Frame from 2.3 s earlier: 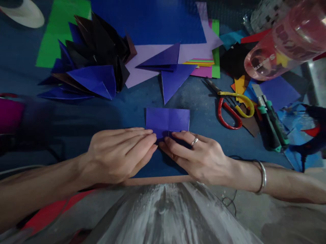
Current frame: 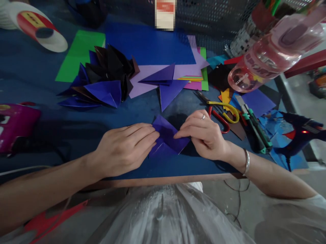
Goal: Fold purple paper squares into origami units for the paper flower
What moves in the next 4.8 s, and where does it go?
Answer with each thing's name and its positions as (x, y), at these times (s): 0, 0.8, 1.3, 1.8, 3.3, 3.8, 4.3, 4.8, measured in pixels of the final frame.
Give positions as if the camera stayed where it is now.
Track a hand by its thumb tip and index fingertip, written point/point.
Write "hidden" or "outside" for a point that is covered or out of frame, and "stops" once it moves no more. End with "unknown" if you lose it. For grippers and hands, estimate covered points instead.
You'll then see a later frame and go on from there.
purple origami paper square: (167, 138) (168, 137) (167, 135) (165, 134) (164, 131) (164, 130) (165, 132) (165, 132)
left hand: (153, 138)/(159, 135) (158, 145)/(161, 139) (158, 151)/(161, 149) (157, 161)/(158, 157) (161, 160)/(165, 149) (161, 160)/(164, 151) (158, 162)/(162, 152) (162, 167)/(160, 157)
right hand: (193, 131)/(175, 138) (177, 142)/(173, 145) (176, 155)/(171, 153) (169, 144)/(173, 144) (165, 137)/(171, 139) (164, 138)/(171, 133) (163, 143)/(171, 133) (166, 142)/(171, 130)

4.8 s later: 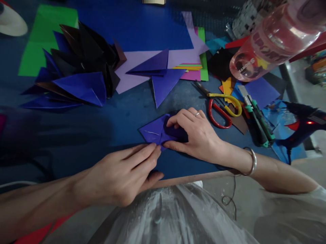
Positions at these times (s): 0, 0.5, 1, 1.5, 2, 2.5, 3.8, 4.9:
left hand: (160, 170)/(158, 159) (159, 172)/(159, 158) (161, 164)/(161, 155) (147, 144)/(159, 142) (148, 141)/(158, 138) (152, 160)/(161, 154) (152, 162)/(159, 157) (166, 169)/(168, 154)
right hand: (163, 142)/(169, 128) (171, 137)/(172, 120) (173, 130)/(172, 115) (194, 139)/(173, 140) (182, 133)/(175, 139) (179, 155)/(174, 150) (167, 134)/(174, 136) (168, 134)/(174, 120)

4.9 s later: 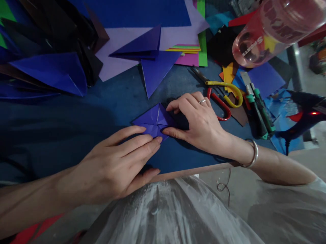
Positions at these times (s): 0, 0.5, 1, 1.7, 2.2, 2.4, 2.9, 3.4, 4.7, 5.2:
purple origami paper square: (157, 122) (157, 124) (157, 123) (155, 125) (154, 111) (153, 89) (153, 97) (158, 103) (163, 118) (151, 90)
left hand: (159, 165)/(162, 148) (149, 170)/(156, 155) (144, 179)/(147, 172) (144, 126)/(146, 111) (162, 99)/(161, 83) (157, 85)/(157, 65) (161, 127)/(151, 111) (165, 122)/(148, 116) (161, 135)/(151, 110) (122, 60)/(120, 82)
right hand: (161, 128)/(168, 112) (158, 135)/(163, 109) (171, 126)/(166, 103) (159, 132)/(168, 108) (158, 116)/(161, 95) (160, 97)/(160, 71) (168, 97)/(159, 93) (170, 111)/(160, 107) (174, 109)/(180, 106) (160, 123)/(158, 104)

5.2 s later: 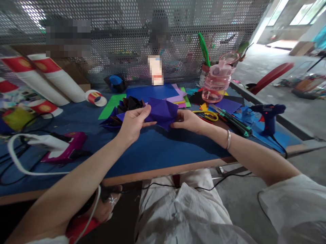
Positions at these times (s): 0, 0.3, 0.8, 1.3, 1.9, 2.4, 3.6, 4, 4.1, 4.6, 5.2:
purple origami paper square: (162, 113) (164, 114) (169, 120) (170, 141) (166, 134) (166, 132) (171, 132) (172, 135) (171, 130) (170, 131) (170, 135)
right hand: (167, 127)/(166, 122) (172, 124)/(170, 123) (177, 118)/(172, 121) (179, 145)/(177, 142) (174, 132)/(173, 127) (176, 137)/(167, 142) (181, 117)/(174, 117) (186, 122)/(173, 123) (185, 125)/(170, 123) (179, 128)/(179, 134) (182, 134)/(178, 139)

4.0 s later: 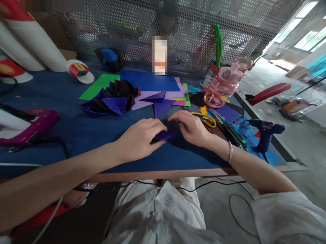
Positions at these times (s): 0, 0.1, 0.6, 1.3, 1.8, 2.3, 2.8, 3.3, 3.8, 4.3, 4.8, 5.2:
purple origami paper square: (165, 136) (165, 130) (163, 130) (163, 135) (160, 131) (161, 132) (162, 131) (161, 133) (168, 127) (159, 138) (158, 132) (160, 131)
left hand: (163, 141)/(167, 132) (156, 130)/(162, 132) (145, 129)/(160, 128) unknown
right hand: (183, 124)/(169, 123) (181, 127)/(165, 122) (175, 130)/(173, 136) (176, 137)/(170, 141) (166, 129)/(168, 122) (168, 129)/(167, 120) (164, 135)/(168, 119) (177, 134)/(173, 126) (173, 135)/(174, 138) (170, 147)/(169, 145) (166, 129)/(166, 126) (165, 129)/(165, 120)

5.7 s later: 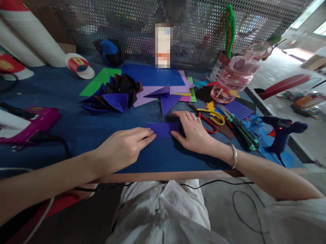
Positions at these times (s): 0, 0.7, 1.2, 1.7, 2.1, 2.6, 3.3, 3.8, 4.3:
purple origami paper square: (164, 130) (171, 128) (162, 146) (160, 136) (160, 135) (162, 134) (158, 120) (158, 111) (165, 108)
left hand: (138, 140)/(157, 139) (164, 131)/(169, 128) (144, 142)/(156, 148) (151, 143)/(148, 147) (153, 134)/(142, 134) (145, 147)/(160, 146) (154, 132)/(156, 109) (163, 106)/(161, 103) (164, 113)/(162, 104)
right hand: (173, 131)/(171, 116) (175, 131)/(175, 132) (176, 141)/(173, 147) (165, 138)/(174, 138) (163, 134)/(178, 137) (161, 138)/(166, 120) (173, 121)/(172, 120) (173, 102)/(171, 103) (176, 108)/(178, 110)

